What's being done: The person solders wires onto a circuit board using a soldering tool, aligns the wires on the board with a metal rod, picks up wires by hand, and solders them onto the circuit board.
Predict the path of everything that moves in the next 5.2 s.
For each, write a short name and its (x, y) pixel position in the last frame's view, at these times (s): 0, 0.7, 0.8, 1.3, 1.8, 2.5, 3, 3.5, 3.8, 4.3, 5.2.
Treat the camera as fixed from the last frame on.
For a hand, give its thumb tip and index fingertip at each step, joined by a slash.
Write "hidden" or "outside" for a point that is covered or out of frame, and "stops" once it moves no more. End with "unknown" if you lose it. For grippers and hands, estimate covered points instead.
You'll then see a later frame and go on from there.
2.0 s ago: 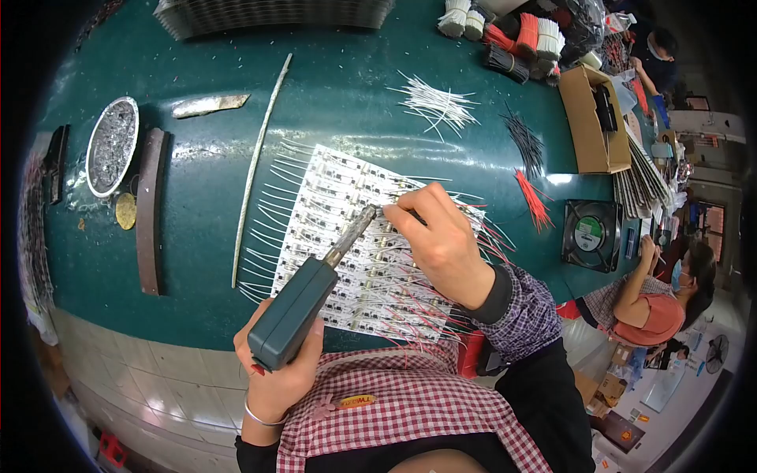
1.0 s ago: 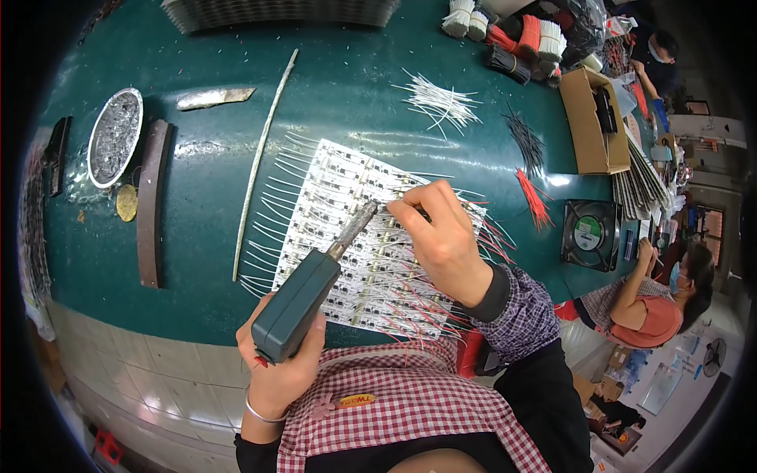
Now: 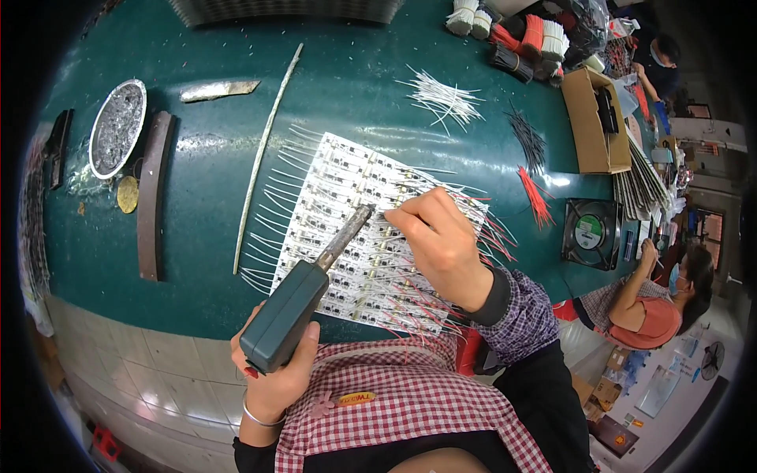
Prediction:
dark green soldering gun: (292, 303) (300, 304) (297, 307) (286, 313) (293, 319) (284, 325) (284, 329) (293, 330) (296, 331) (283, 341) (296, 340)
small bunch of black wires: (412, 216) (411, 218) (411, 218) (412, 226) (409, 231) (407, 228) (405, 240) (404, 242) (404, 243) (405, 247) (401, 256)
left hand: (310, 326)/(296, 310) (314, 328)/(307, 316) (315, 331)/(305, 317) (305, 336)/(290, 319) (309, 341)/(299, 326) (304, 347)/(291, 329) (303, 350)/(289, 336) (306, 352)/(299, 340) (308, 352)/(301, 342) (301, 359)/(290, 344) (307, 362)/(301, 353)
right hand: (410, 233)/(397, 214) (407, 235)/(394, 213) (406, 235)/(395, 213) (408, 244)/(396, 222) (407, 247)/(391, 229) (406, 246)/(391, 230) (405, 254)/(387, 241) (403, 256)/(384, 242) (402, 252)/(382, 241) (401, 261)/(387, 246) (399, 269)/(381, 257)

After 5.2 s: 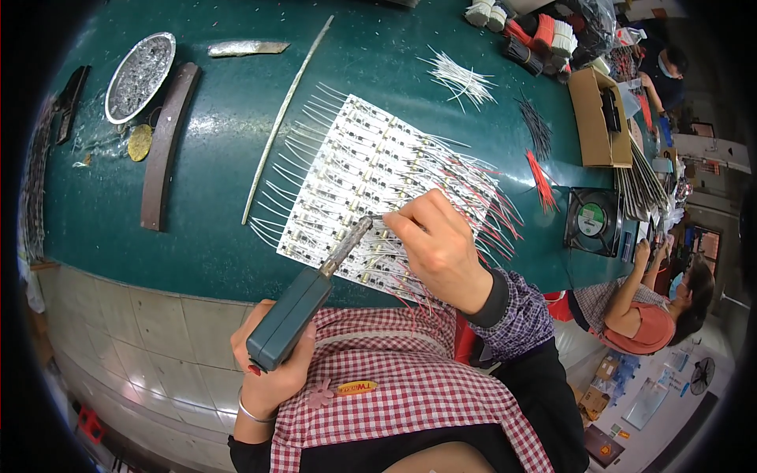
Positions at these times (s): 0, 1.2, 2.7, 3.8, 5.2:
dark green soldering gun: (296, 306) (299, 303) (298, 313) (293, 324) (241, 305)
small bunch of black wires: (412, 221) (411, 219) (410, 230) (409, 238) hidden
left hand: (306, 332)/(301, 320) (311, 327)/(304, 318) (309, 336)/(304, 326) (307, 344)/(300, 329) (263, 326)/(238, 302)
right hand: (408, 236)/(392, 220) (410, 234)/(394, 218) (407, 243)/(393, 229) (405, 250)/(391, 239) (446, 155)/(448, 151)

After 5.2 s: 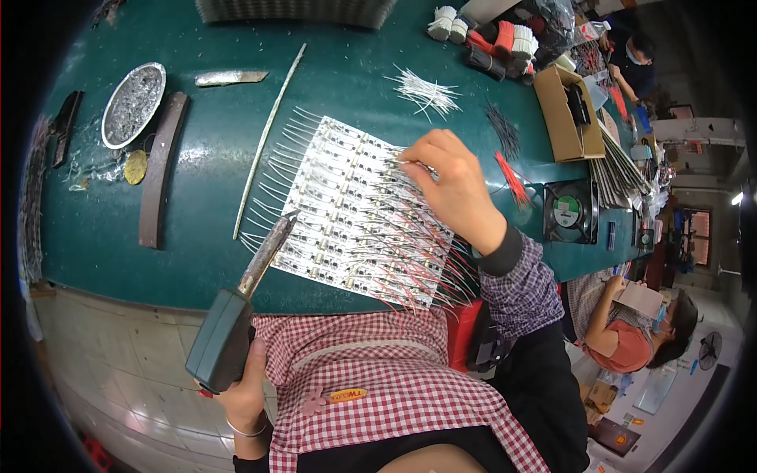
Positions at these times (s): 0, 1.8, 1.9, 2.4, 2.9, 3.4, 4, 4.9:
dark green soldering gun: (228, 324) (227, 313) (227, 313) (228, 310) (221, 311) (256, 335) (274, 344) (286, 345)
small bunch of black wires: hidden (502, 104) (502, 105) (533, 99) (500, 112) (374, 253) (373, 257) (376, 259)
left hand: (250, 344)/(225, 321) (256, 336)/(231, 312) (256, 336)/(231, 312) (257, 333)/(233, 308) (256, 330)/(229, 304) (283, 356)/(266, 335) (294, 361)/(281, 346) (300, 365)/(290, 355)
right hand: (408, 166)/(410, 162) (506, 96)/(508, 94) (504, 97)/(506, 94) (538, 91)/(534, 90) (497, 107)/(495, 104) (372, 258)/(360, 252) (376, 265)/(359, 257) (378, 267)/(356, 257)

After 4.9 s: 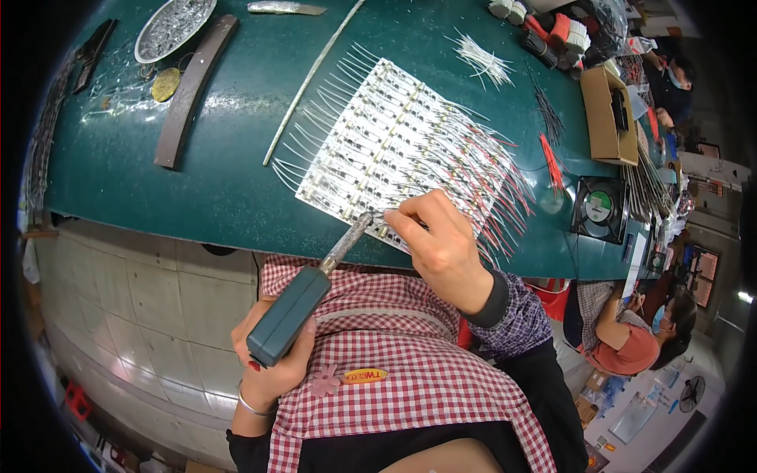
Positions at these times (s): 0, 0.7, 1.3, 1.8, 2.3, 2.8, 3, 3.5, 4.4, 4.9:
dark green soldering gun: (296, 304) (284, 312) (289, 312) (290, 312) (293, 311) (297, 309) (297, 310) (273, 304) (247, 256) (241, 257)
left hand: (308, 328)/(298, 315) (302, 332)/(292, 316) (305, 334)/(296, 320) (308, 334)/(299, 319) (308, 333)/(301, 319) (311, 332)/(305, 319) (311, 332)/(303, 319) (296, 324)/(283, 304) (279, 280)/(258, 253) (273, 281)/(250, 253)
right hand: (412, 229)/(391, 213) (408, 238)/(395, 223) (407, 241)/(389, 221) (409, 238)/(391, 222) (406, 234)/(390, 220) (405, 245)/(393, 220) (405, 245)/(389, 219) (433, 239)/(413, 217) (542, 162)/(550, 161) (550, 157)/(555, 155)

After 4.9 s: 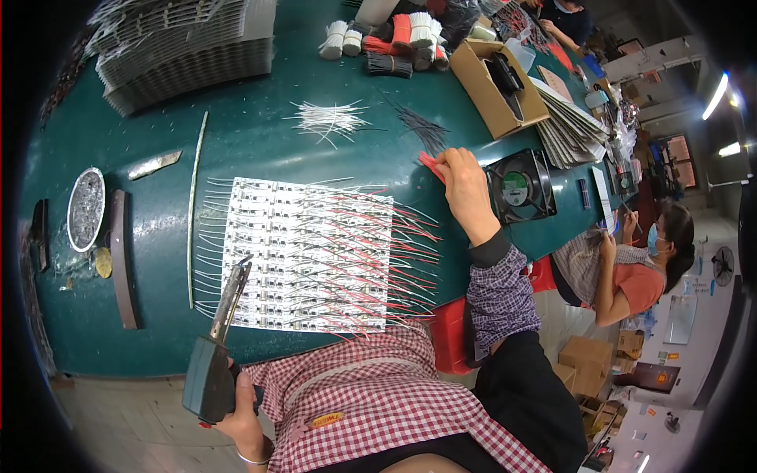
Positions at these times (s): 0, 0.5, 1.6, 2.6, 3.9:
dark green soldering gun: (212, 365) (205, 363) (197, 367) (208, 310) (241, 290)
small bunch of red wires: (433, 166) (431, 166) hidden hidden (319, 202)
left hand: (240, 375)/(217, 361) (231, 373)/(211, 359) (226, 374)/(205, 359) (242, 339)/(213, 311) (261, 311)/(247, 299)
right hand: (441, 165)/(444, 161) (440, 166)/(434, 162) (412, 164)/(411, 164) (386, 175)/(378, 168) (332, 215)/(313, 195)

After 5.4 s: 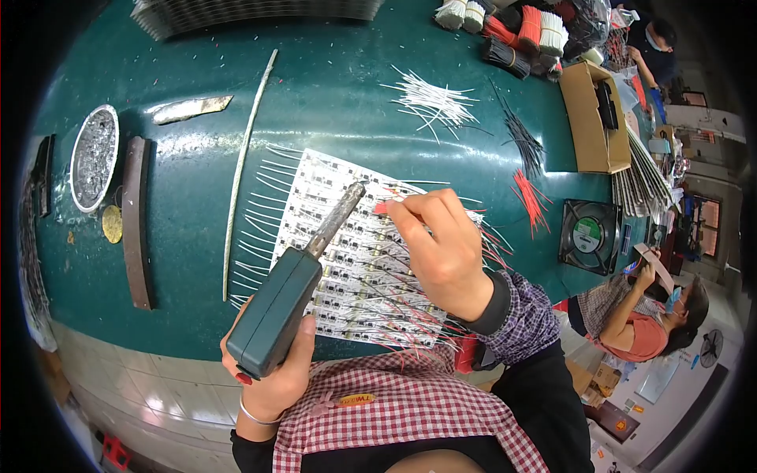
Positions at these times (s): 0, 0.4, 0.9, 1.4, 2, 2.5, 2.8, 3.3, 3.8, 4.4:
dark green soldering gun: (284, 296) (293, 301) (301, 302) (281, 309) (291, 316) (295, 316) (278, 322) (296, 315) (279, 322) (287, 329)
small bunch of red wires: (394, 210) (394, 212) (396, 213) (396, 214) (390, 228) (391, 230) (390, 231) (392, 231) (392, 231) (387, 242)
left hand: (304, 322)/(289, 302) (308, 328)/(296, 309) (311, 327)/(303, 316) (304, 334)/(288, 315) (306, 339)/(297, 322) (307, 338)/(299, 329) (300, 344)/(286, 327) (308, 339)/(301, 324) (303, 344)/(284, 327) (304, 351)/(291, 336)
right hand: (403, 228)/(397, 203) (405, 234)/(393, 206) (401, 233)/(394, 207) (402, 234)/(395, 207) (399, 250)/(389, 223) (398, 249)/(389, 224) (399, 248)/(390, 224) (398, 247)/(391, 224) (399, 248)/(393, 224) (399, 256)/(383, 238)

